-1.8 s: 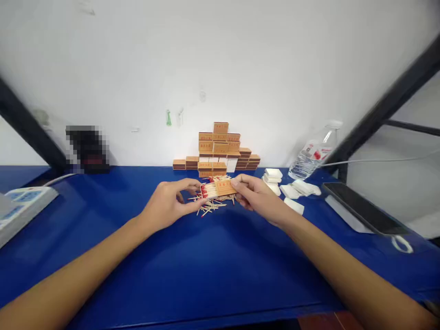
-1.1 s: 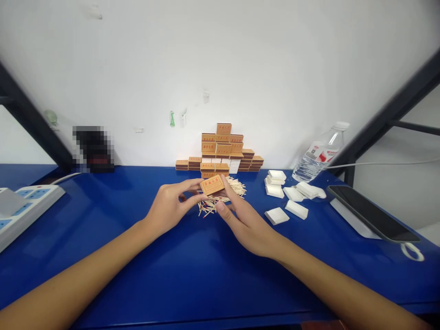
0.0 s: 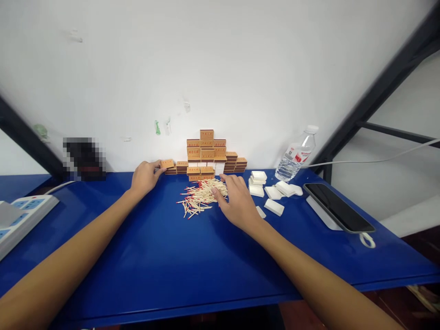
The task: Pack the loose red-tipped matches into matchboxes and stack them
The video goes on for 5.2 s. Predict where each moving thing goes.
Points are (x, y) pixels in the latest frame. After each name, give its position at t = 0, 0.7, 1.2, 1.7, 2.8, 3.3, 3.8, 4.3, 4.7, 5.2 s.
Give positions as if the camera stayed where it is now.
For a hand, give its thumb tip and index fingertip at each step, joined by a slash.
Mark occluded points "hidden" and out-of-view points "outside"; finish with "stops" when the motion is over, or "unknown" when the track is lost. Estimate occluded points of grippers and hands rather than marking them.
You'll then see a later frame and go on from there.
white matchbox tray: (261, 212) (261, 212) (247, 216) (205, 229) (206, 231) (204, 229) (206, 236) (201, 226) stops
left hand: (165, 168)/(164, 168) (170, 178)/(170, 178) (195, 223)/(192, 217) (199, 241)/(198, 228) (198, 237)/(197, 229) (195, 237)/(194, 230) (196, 244)/(196, 236) (192, 233)/(191, 228) (192, 234)/(190, 229) (192, 234)/(187, 231)
right hand: (215, 189)/(216, 176) (240, 175)/(239, 177) (247, 228)/(243, 217) (206, 211)/(206, 209) (210, 215)/(212, 216) (211, 217)/(215, 221) (209, 207)/(211, 209) (212, 210)/(215, 214) (208, 222)/(210, 226) (204, 222)/(206, 227)

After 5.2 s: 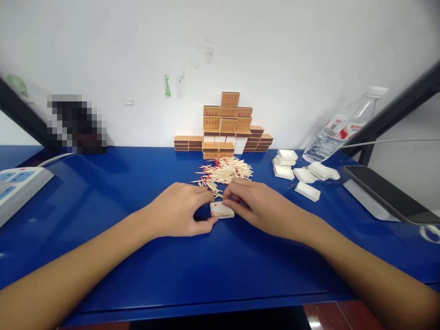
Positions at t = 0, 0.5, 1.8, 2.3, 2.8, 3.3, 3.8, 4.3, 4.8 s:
white matchbox tray: (222, 210) (219, 213) (204, 179) (205, 183) (216, 203) (217, 201) (201, 170) (212, 191) (217, 194)
left hand: (213, 217)/(206, 213) (214, 220)/(207, 215) (198, 189)/(195, 181) (197, 190)/(195, 182) (211, 210)/(207, 203) (208, 207)/(208, 199) (193, 178)/(190, 170) (205, 197)/(203, 189) (210, 201)/(208, 191)
right hand: (227, 203)/(230, 209) (218, 213)/(221, 217) (219, 196)/(222, 195) (221, 205)/(225, 210) (220, 202)/(222, 204) (228, 193)/(228, 195) (212, 188)/(220, 189) (235, 181)/(238, 184) (227, 190)/(227, 192)

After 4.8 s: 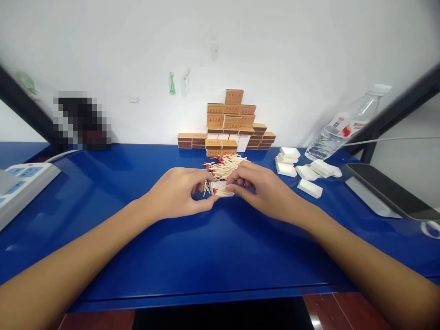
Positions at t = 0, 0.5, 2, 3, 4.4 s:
white matchbox tray: (221, 189) (210, 166) (223, 190) (205, 162) (234, 221)
left hand: (214, 195)/(212, 186) (205, 176)/(200, 168) (218, 197)/(218, 187) (200, 170)/(196, 165) (223, 229)/(223, 220)
right hand: (231, 185)/(231, 187) (229, 189)/(233, 192) (230, 188)/(233, 192) (212, 189)/(219, 192) (245, 188)/(249, 192)

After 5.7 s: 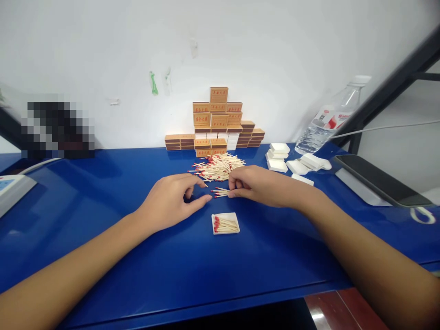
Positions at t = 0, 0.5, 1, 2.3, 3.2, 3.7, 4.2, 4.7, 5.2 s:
white matchbox tray: (225, 223) (225, 223) (225, 223) (225, 223) (225, 223) (224, 224) (221, 215) (215, 203) (216, 204)
small bunch of red-tipped matches: (221, 192) (215, 192) (215, 194) (214, 195) (217, 195) (215, 195) (216, 195) (218, 189) (214, 202)
left hand: (209, 196)/(204, 192) (208, 196)/(204, 193) (206, 194)/(203, 192) (203, 195)/(202, 197) (219, 241)/(216, 211) (217, 233)/(213, 218) (216, 223)/(209, 212) (211, 211)/(202, 203) (212, 212)/(202, 203)
right hand: (229, 194)/(237, 193) (222, 194)/(221, 191) (218, 200)/(221, 197) (229, 195)/(232, 199) (219, 194)/(224, 196) (218, 194)/(224, 196) (220, 194)/(227, 198) (222, 189)/(229, 194) (222, 201)/(223, 204)

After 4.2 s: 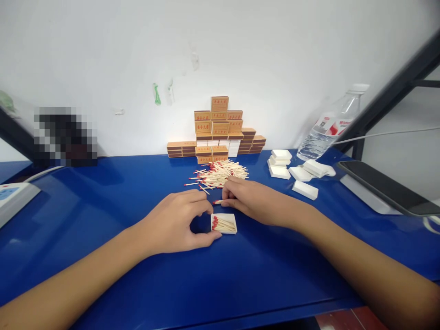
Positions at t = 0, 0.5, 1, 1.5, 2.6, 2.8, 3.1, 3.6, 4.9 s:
white matchbox tray: (224, 224) (218, 211) (218, 213) (218, 213) (218, 213) (217, 213) (195, 175) (185, 166) (202, 194)
small bunch of red-tipped matches: (219, 203) (221, 197) (217, 211) (216, 211) hidden hidden hidden hidden hidden
left hand: (218, 233)/(211, 221) (213, 220)/(204, 211) (214, 221)/(204, 212) (214, 222)/(201, 214) (213, 223)/(203, 214) (213, 220)/(202, 213) (192, 185)/(184, 179) (181, 175)/(172, 171) (197, 203)/(189, 196)
right hand: (222, 201)/(229, 206) (224, 197)/(231, 202) (224, 209)/(226, 213) (221, 213)/(229, 214) (224, 198)/(231, 204) (219, 206)/(226, 210) (217, 186)/(220, 190) (183, 205)/(186, 206) (211, 192)/(211, 194)

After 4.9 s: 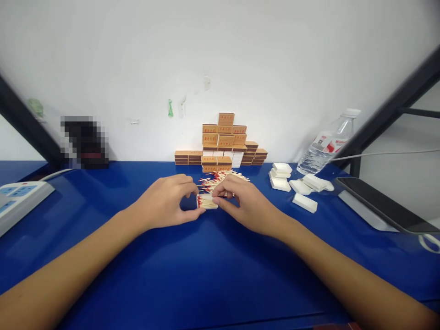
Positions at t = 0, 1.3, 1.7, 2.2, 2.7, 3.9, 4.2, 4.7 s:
white matchbox tray: (208, 201) (200, 205) (208, 212) (210, 214) (213, 217) (213, 213) (212, 211) (216, 214)
left hand: (204, 208)/(195, 201) (194, 211)/(187, 205) (202, 218)/(195, 212) (205, 221)/(197, 214) (207, 224)/(200, 217) (207, 219)/(199, 215) (207, 218)/(200, 213) (211, 222)/(204, 216)
right hand: (217, 198)/(217, 201) (214, 198)/(216, 201) (219, 199)/(221, 205) (213, 202)/(216, 206) (214, 193)/(216, 196) (230, 193)/(231, 197) (227, 198)/(230, 201) (244, 190)/(239, 192)

